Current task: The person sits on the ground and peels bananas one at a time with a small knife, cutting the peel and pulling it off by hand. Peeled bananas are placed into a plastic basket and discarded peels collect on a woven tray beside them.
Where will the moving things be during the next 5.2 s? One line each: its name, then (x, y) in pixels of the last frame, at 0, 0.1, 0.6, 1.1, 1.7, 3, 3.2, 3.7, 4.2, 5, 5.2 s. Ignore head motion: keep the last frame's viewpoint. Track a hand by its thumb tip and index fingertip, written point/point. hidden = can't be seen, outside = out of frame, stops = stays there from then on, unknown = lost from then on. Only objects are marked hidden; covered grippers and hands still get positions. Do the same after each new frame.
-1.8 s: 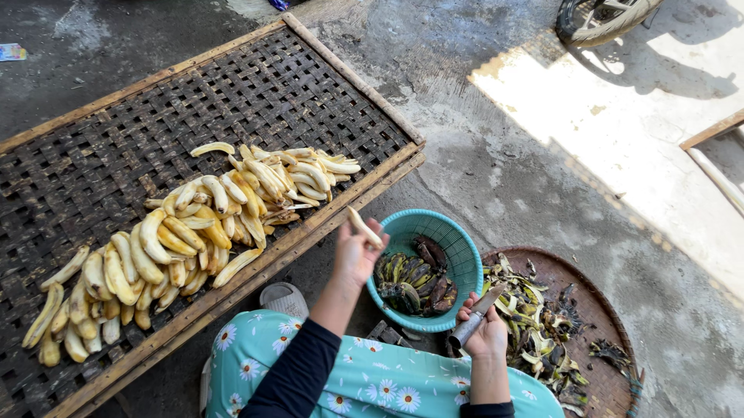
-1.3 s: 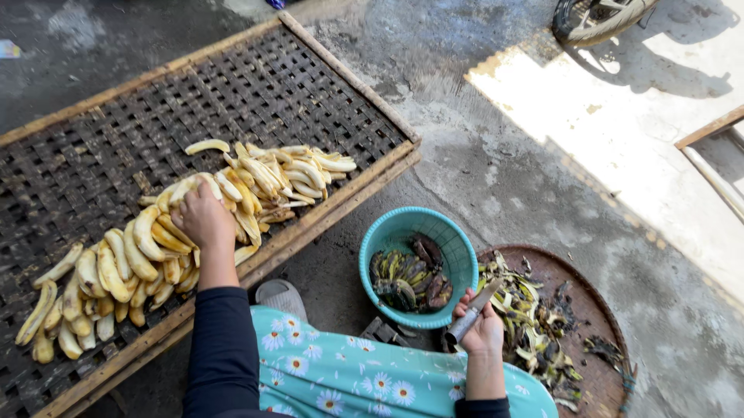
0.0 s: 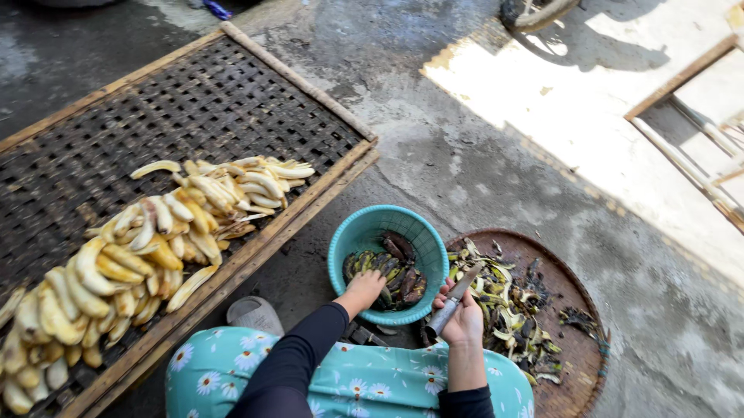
small knife: (453, 300) (455, 300) (453, 301) (429, 310) (403, 268) (499, 310) (450, 278) (465, 293) (459, 285) (444, 284) (516, 298)
small banana: hidden hidden (389, 277) (390, 270) (395, 279) (346, 234) (381, 252) (410, 276) (428, 289) (403, 306) (382, 300)
left hand: (372, 294)/(384, 278) (376, 288)/(386, 270) (390, 289)/(389, 277) (408, 268)/(401, 262) (399, 285)/(400, 266) (351, 236)/(332, 217) (382, 250)/(379, 238) (412, 279)/(420, 261) (421, 291)/(430, 284) (414, 322)/(425, 283) (398, 267)/(412, 266)
right hand: (466, 287)/(448, 280) (467, 288)/(451, 281) (468, 287)/(449, 279) (447, 279)/(432, 283) (409, 290)/(410, 265) (518, 303)/(495, 295) (418, 292)/(438, 272) (454, 284)/(454, 280) (443, 290)/(437, 283) (427, 296)/(426, 295) (495, 287)/(497, 285)

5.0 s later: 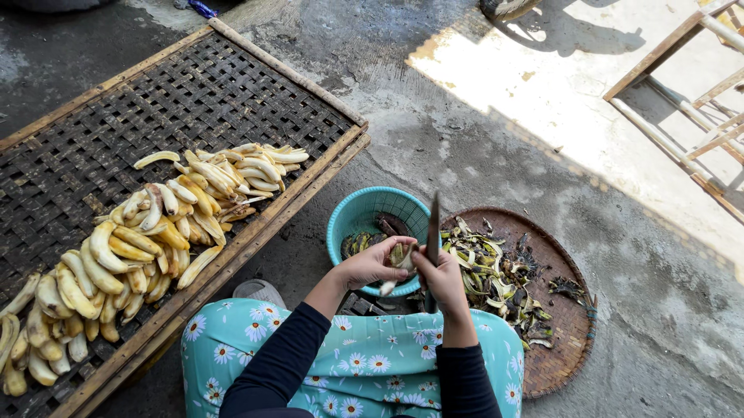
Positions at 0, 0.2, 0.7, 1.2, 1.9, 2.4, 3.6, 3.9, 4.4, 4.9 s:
small knife: (432, 242) (497, 249) (349, 254) (347, 256) (357, 241) (370, 230) (452, 239) (447, 249) (458, 246) (453, 275)
small banana: (396, 264) (377, 260) (331, 228) (334, 233) (362, 248) (357, 236) hidden hidden hidden hidden
cluster of dark unpeeled bananas: hidden hidden hidden hidden hidden hidden (379, 254) (419, 224) (443, 234) (451, 242)
left hand: (406, 275)/(415, 242) (390, 229)/(403, 229) (304, 205)/(322, 200) (307, 198)/(325, 196) (340, 216)/(357, 220) (372, 228)/(376, 218) (368, 256)/(365, 249) (403, 239)/(401, 233) (420, 262)/(422, 250) (427, 256)/(432, 239)
right hand: (417, 253)/(417, 253) (478, 241)/(481, 240) (360, 267)/(357, 237) (359, 272)/(352, 242) (371, 260)/(366, 233) (381, 250)/(388, 218) (442, 242)/(456, 232) (436, 236)/(437, 241) (442, 244)/(439, 245) (464, 240)/(453, 242)

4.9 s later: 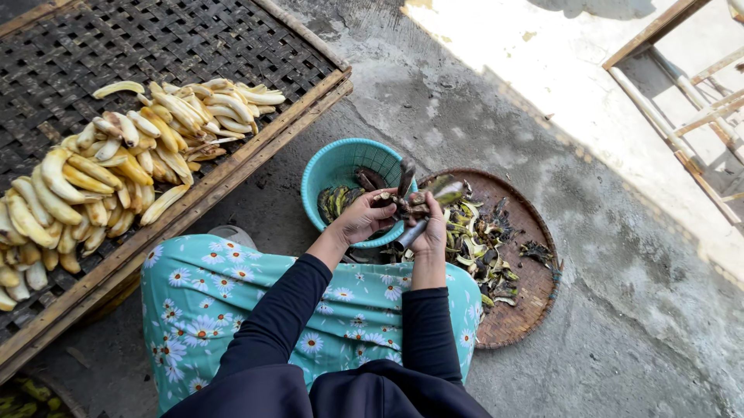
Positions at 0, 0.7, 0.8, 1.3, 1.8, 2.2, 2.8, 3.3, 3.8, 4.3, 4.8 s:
small knife: (418, 225) (409, 202) (413, 206) (413, 185) (385, 186) (392, 184) (438, 215) (482, 242) (335, 189) (416, 185) (404, 181)
cluster of dark unpeeled bananas: (418, 192) (399, 195) (393, 202) hidden hidden hidden hidden hidden hidden hidden hidden
small green banana: hidden (369, 191) (360, 185) (385, 192) (377, 203) (385, 202) (356, 145) (337, 157) (332, 165) (357, 196) (362, 190)
left hand: (391, 203)/(399, 187) (379, 192)/(385, 191) (371, 191)/(369, 186) (383, 200)/(377, 181) (381, 192)/(382, 173) (383, 196)/(388, 179) (360, 150)/(344, 125) (336, 153)/(336, 146) (329, 162)/(327, 149) (354, 191)/(371, 180) (360, 187)/(368, 177)
right hand: (432, 191)/(422, 193) (390, 202)/(405, 194) (394, 196)/(418, 184) (399, 195)/(409, 176) (391, 205)/(404, 175) (395, 202)/(403, 185) (453, 202)/(436, 203) (503, 242)/(488, 230) (344, 207)/(352, 170) (415, 190)/(416, 167) (389, 197)/(389, 189)

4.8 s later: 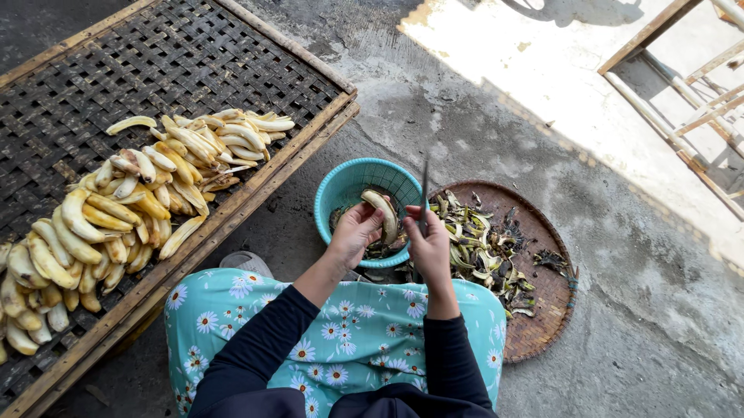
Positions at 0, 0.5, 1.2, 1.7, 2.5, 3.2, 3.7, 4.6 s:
small knife: (424, 203) (428, 204) (489, 215) (419, 211) (336, 236) (339, 227) (347, 207) (458, 205)
small green banana: (382, 214) (399, 220) (376, 211) (381, 221) (320, 214) (330, 214) (353, 225) (107, 166)
left hand: (380, 211)/(387, 201) (384, 212)/(391, 208) (370, 206)/(385, 201) (357, 202)/(371, 199) (290, 171)/(306, 160) (307, 178)/(323, 179) (338, 194)/(355, 192) (296, 162)/(288, 146)
right hand: (410, 220)/(410, 212) (414, 215)/(409, 217) (466, 214)/(474, 209) (385, 223)/(395, 214) (346, 252)/(340, 222) (349, 245)/(343, 214) (355, 233)/(353, 202) (457, 218)/(477, 201)

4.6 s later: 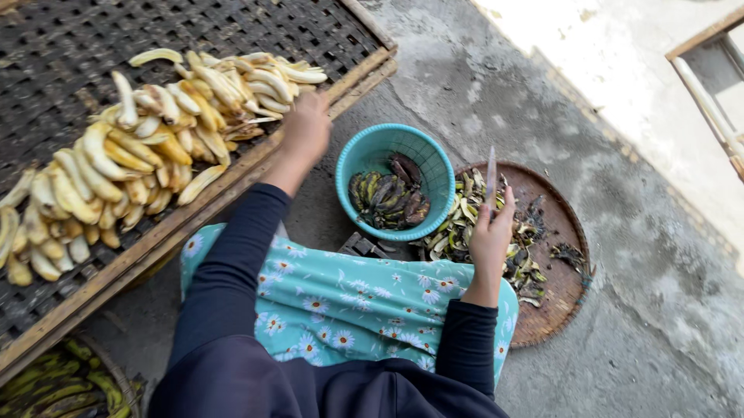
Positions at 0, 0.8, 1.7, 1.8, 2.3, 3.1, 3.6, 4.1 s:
small knife: (489, 192) (479, 184) (443, 196) (447, 201) (493, 229) (445, 207) (544, 236) (462, 198)
small dark-skinned banana: hidden (396, 186) (439, 195) (440, 195) (412, 155) (424, 166) (449, 227) (444, 196)
left hand: (323, 123)/(317, 104) (414, 198)/(409, 181) (437, 196)/(439, 179) (441, 197)/(444, 180) (411, 156)/(395, 134) (439, 172)/(433, 152) (444, 226)/(460, 209) (431, 202)/(438, 199)
right hand: (486, 206)/(510, 191) (477, 203)/(495, 187) (448, 210)/(443, 193) (456, 211)/(444, 197) (514, 219)/(495, 217) (455, 231)/(462, 200) (552, 221)/(562, 207) (457, 212)/(460, 208)

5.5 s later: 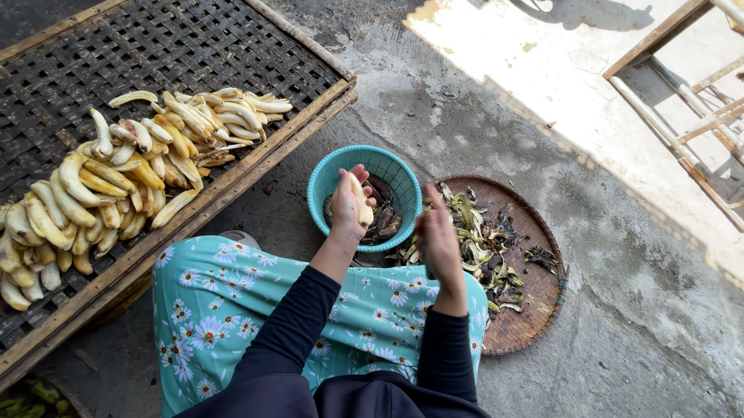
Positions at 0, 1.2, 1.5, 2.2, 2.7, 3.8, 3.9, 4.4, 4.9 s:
small knife: (428, 226) (359, 201) (350, 195) (416, 197) (466, 201) (446, 198) (446, 197) (433, 191) (456, 212)
small dark-skinned banana: (360, 199) (360, 203) (359, 209) (111, 149) hidden hidden hidden hidden hidden
blackened unpeeled banana: hidden hidden hidden hidden hidden (364, 207) (364, 207) (370, 195) (408, 170)
left hand: (340, 172)/(359, 168) (337, 167)/(355, 172) (337, 180)/(355, 180) (138, 133)/(117, 144) (366, 176)/(366, 165) (357, 223)/(354, 209) (359, 226)/(353, 211) (379, 207)/(368, 196) (412, 183)/(417, 167)
right hand: (434, 215)/(433, 192) (373, 224)/(368, 194) (370, 222)/(364, 191) (416, 211)/(432, 185) (460, 215)/(483, 197) (443, 218)/(458, 201) (442, 218)/(457, 202) (428, 210)/(444, 198) (451, 205)/(447, 206)

